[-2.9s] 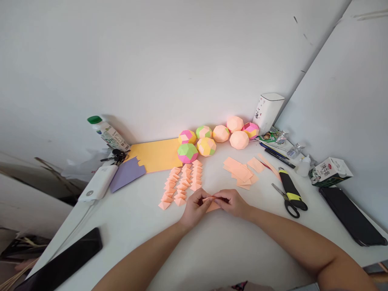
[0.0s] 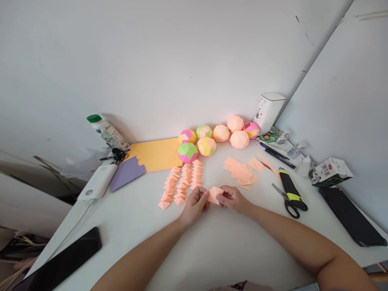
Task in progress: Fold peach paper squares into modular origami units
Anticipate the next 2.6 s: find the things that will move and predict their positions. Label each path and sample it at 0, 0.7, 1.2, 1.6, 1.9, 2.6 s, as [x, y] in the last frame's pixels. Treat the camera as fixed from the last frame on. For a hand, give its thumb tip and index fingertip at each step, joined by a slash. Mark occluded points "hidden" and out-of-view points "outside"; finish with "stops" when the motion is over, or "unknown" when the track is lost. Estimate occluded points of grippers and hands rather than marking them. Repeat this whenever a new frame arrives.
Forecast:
left hand: [208, 191]/[206, 196] [210, 195]/[206, 202] [211, 196]/[207, 190] [212, 198]/[213, 191] stops
right hand: [217, 197]/[221, 201] [217, 195]/[217, 199] [217, 194]/[214, 195] [218, 196]/[213, 189] stops

